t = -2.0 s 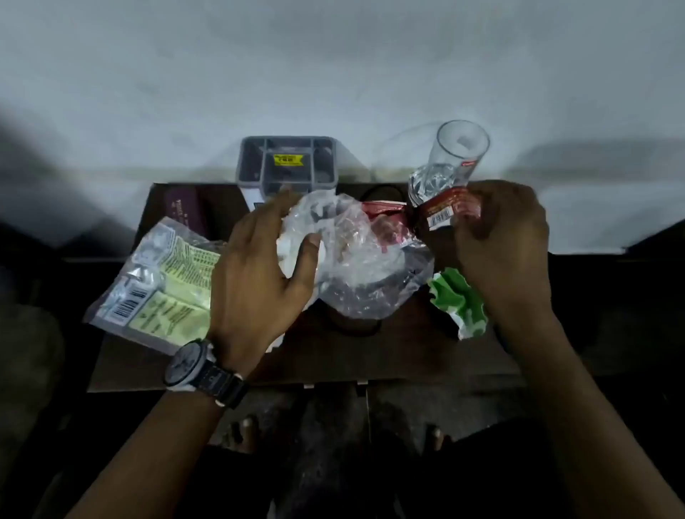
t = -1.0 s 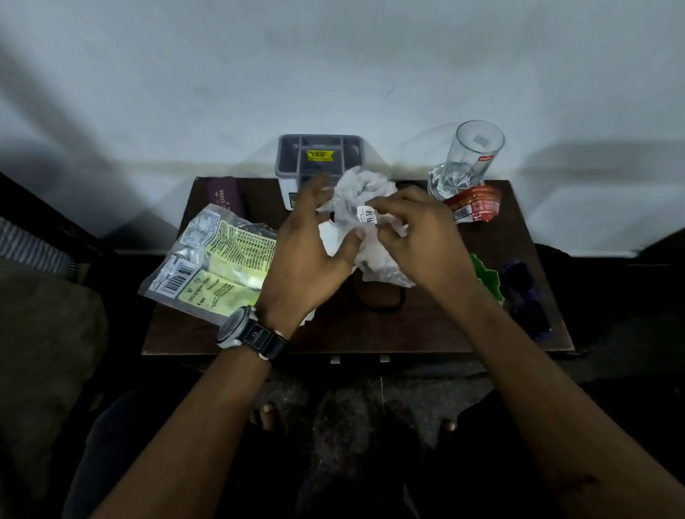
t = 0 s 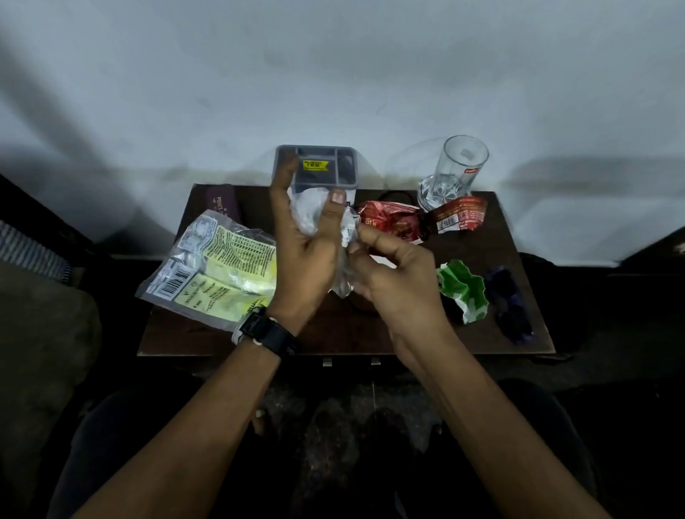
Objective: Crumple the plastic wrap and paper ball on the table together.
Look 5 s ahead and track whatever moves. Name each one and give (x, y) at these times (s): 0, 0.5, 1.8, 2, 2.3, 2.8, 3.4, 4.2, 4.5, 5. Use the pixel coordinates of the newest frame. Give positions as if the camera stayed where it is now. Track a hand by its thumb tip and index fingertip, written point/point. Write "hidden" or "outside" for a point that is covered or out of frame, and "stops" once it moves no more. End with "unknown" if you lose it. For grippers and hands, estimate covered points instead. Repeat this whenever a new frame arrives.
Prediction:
clear plastic wrap: (344, 257) (336, 252) (339, 259) (340, 264) (337, 264) (341, 251) (330, 254) (331, 277) (276, 242) (219, 266)
white paper ball: (309, 209) (306, 209) (311, 203) (316, 204) (312, 202) (311, 187) (299, 199) (328, 214) (246, 175) (195, 200)
red snack wrapper: (412, 219) (412, 219) (377, 225) (382, 229) (386, 205) (365, 205) (357, 258) (352, 217) (276, 176) (215, 199)
clear packet with yellow label: (214, 272) (214, 272) (214, 272) (214, 272) (214, 272) (214, 272) (214, 272) (214, 272) (214, 272) (242, 287)
left hand: (342, 196)/(299, 164) (332, 211)/(299, 167) (351, 196)/(310, 178) (358, 196)/(313, 176) (348, 202)/(310, 178) (343, 183)/(316, 157) (347, 204)/(337, 182) (375, 251)/(343, 192) (307, 183)/(266, 153) (244, 207)/(208, 181)
right hand: (350, 246)/(338, 229) (410, 223)/(417, 200) (420, 225)/(406, 220) (424, 231)/(411, 218) (416, 226)/(411, 219) (372, 170)/(349, 167) (377, 203)/(357, 156) (349, 225)/(373, 212) (329, 236)/(342, 219) (252, 263)/(264, 234)

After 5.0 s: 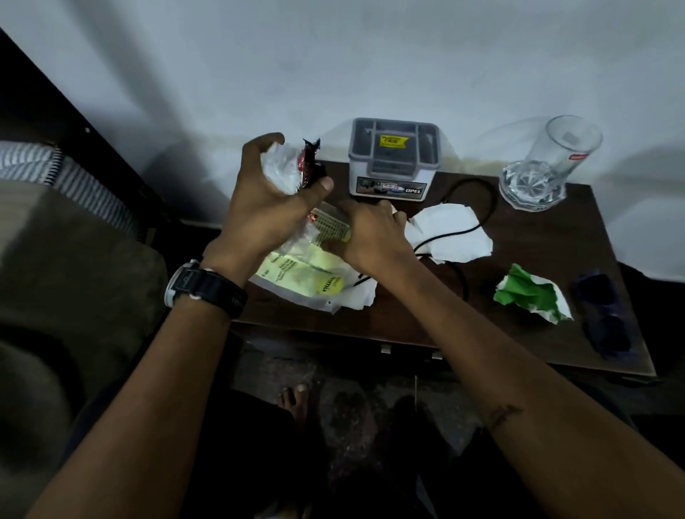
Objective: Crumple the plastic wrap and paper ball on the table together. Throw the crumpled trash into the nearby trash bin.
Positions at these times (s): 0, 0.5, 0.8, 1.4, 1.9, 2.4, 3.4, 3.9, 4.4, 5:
clear plastic wrap: (300, 238) (308, 230) (337, 246) hidden hidden hidden hidden hidden hidden hidden
white paper ball: (281, 167) (292, 156) (308, 173) (385, 173) (413, 200) (444, 214) (515, 227) (584, 224) outside (650, 308)
red snack wrapper: (309, 166) (330, 185) (350, 209) (408, 183) (435, 193) hidden hidden hidden hidden hidden
clear packet with yellow label: (310, 262) (354, 173) (364, 184) (428, 184) (459, 183) (475, 212) (559, 230) (627, 224) outside outside
green and white paper scrap: (532, 294) (532, 294) (532, 294) (532, 294) (532, 294) (532, 294) (602, 240) outside outside hidden
left hand: (332, 178)/(293, 148) (339, 165)/(302, 117) (379, 154)/(336, 149) (423, 200)/(381, 137) (455, 198)/(390, 129) (455, 210)/(444, 145) (557, 250)/(532, 194) (595, 239)/(609, 171) outside outside/(654, 255)
right hand: (322, 239)/(336, 210) (377, 185)/(345, 178) (365, 209)/(343, 199) (430, 184)/(421, 150) (510, 165)/(421, 163) (506, 246)/(514, 228) (524, 275)/(528, 244) (612, 279)/(626, 229) outside (673, 296)/(659, 292)

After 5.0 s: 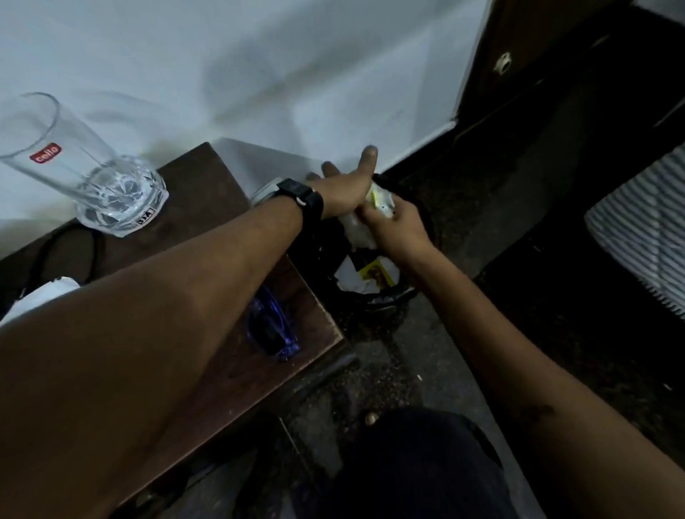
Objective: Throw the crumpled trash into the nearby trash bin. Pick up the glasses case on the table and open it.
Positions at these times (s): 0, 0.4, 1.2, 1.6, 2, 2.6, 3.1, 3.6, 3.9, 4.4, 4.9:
white paper ball: (359, 223) (345, 244) hidden hidden hidden hidden hidden hidden hidden hidden hidden
clear packet with yellow label: (378, 200) (349, 240) (337, 267) hidden hidden hidden hidden hidden hidden hidden hidden
left hand: (382, 135)/(334, 163) (351, 183)/(322, 163) (247, 157)/(232, 120) outside outside outside outside outside outside outside outside
right hand: (359, 200)/(358, 198) (346, 265)/(360, 214) (335, 218)/(338, 209) (119, 282)/(132, 252) outside outside outside outside outside outside outside

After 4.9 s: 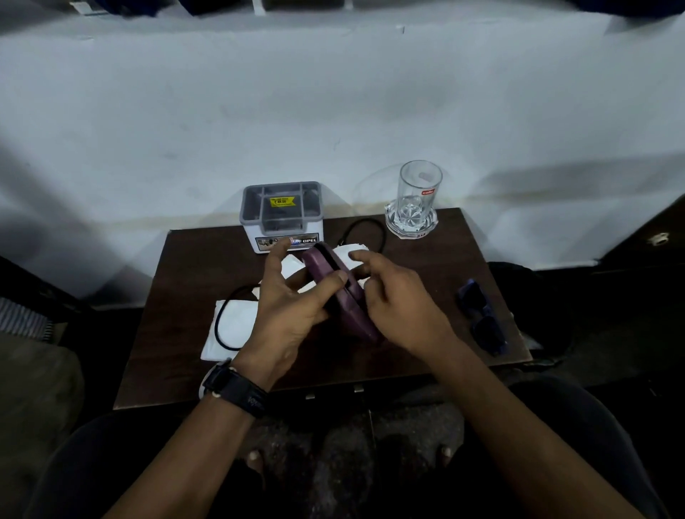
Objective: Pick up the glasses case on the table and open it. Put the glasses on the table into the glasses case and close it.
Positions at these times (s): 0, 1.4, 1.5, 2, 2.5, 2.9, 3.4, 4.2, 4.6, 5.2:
purple glasses case: (342, 291) (337, 279) (337, 276) (337, 275) (343, 279) (353, 255) (349, 270) (346, 264) (333, 274) (204, 260)
blue sunglasses: (482, 317) hidden hidden (433, 302) (391, 240) (345, 282) (353, 275) hidden hidden hidden
left hand: (342, 278)/(305, 240) (310, 274)/(294, 241) (308, 264)/(294, 243) (295, 258)/(296, 243) (306, 260)/(304, 245) (315, 253)/(320, 246) (271, 236)/(313, 244) (319, 261)/(301, 256) (337, 302)/(320, 239) (202, 283)/(196, 233)
right hand: (369, 278)/(350, 252) (434, 297)/(477, 266) (451, 305)/(485, 281) (435, 297)/(452, 300) (389, 251)/(397, 225) (355, 277)/(348, 257) (412, 222)/(379, 243) (368, 264)/(374, 245) (345, 270)/(350, 245) (345, 236)/(354, 223)

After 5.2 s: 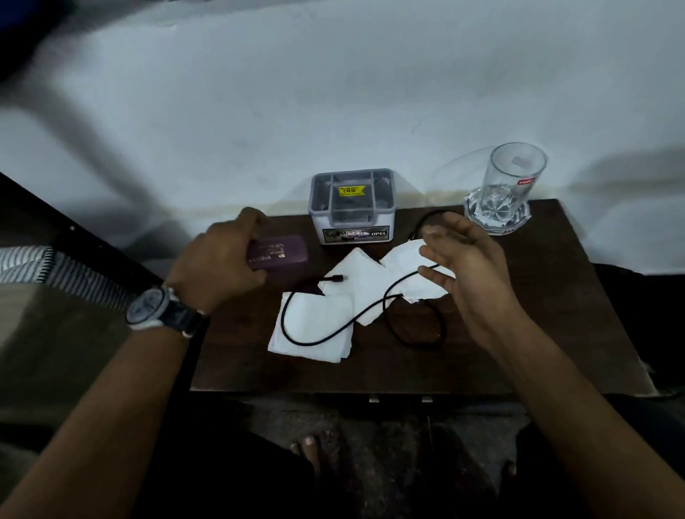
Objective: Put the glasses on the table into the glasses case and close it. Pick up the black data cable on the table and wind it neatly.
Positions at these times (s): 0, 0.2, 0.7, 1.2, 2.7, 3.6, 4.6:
purple glasses case: (274, 253) (268, 230) (289, 226) (268, 228) stops
black data cable: (385, 297) (385, 297) (385, 297) (385, 297) (375, 258) (405, 154) outside
left hand: (272, 277)/(267, 224) (263, 251)/(260, 208) (293, 245)/(283, 201) (342, 335)/(349, 303) (339, 275)/(347, 251) (316, 224)/(323, 231) unknown
right hand: (427, 233)/(436, 218) (427, 232)/(438, 218) (438, 248)/(442, 231) (414, 311)/(424, 307) (393, 264)/(386, 249) (435, 150)/(435, 135) outside

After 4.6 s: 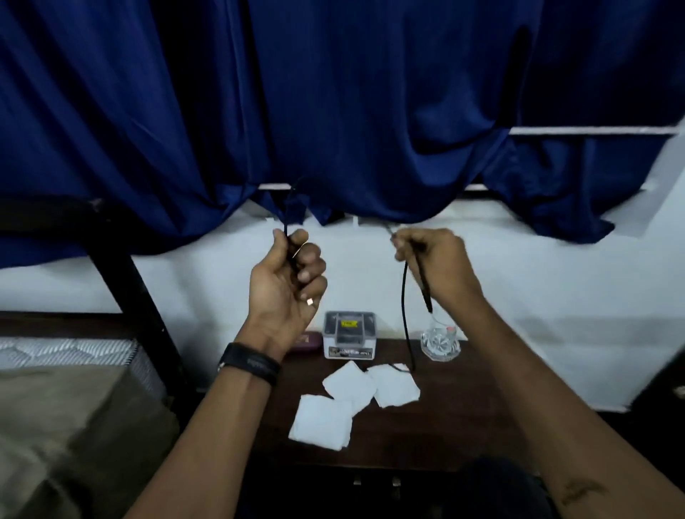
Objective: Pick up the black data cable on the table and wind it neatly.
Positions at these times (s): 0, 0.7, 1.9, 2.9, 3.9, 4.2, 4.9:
black data cable: (412, 257) (443, 162) (333, 202) (354, 178) (361, 182) (357, 189) (365, 220)
left hand: (284, 230)/(307, 241) (337, 133)/(381, 225) (332, 128)/(352, 125) (328, 93)/(358, 183) (328, 125)/(316, 180) (323, 114)/(311, 178) (357, 153)/(349, 142)
right hand: (406, 246)/(393, 251) (438, 150)/(404, 132) (344, 203)/(335, 223) (387, 143)/(377, 151) (360, 189)/(354, 217) (352, 197)/(343, 217) (398, 208)/(383, 204)

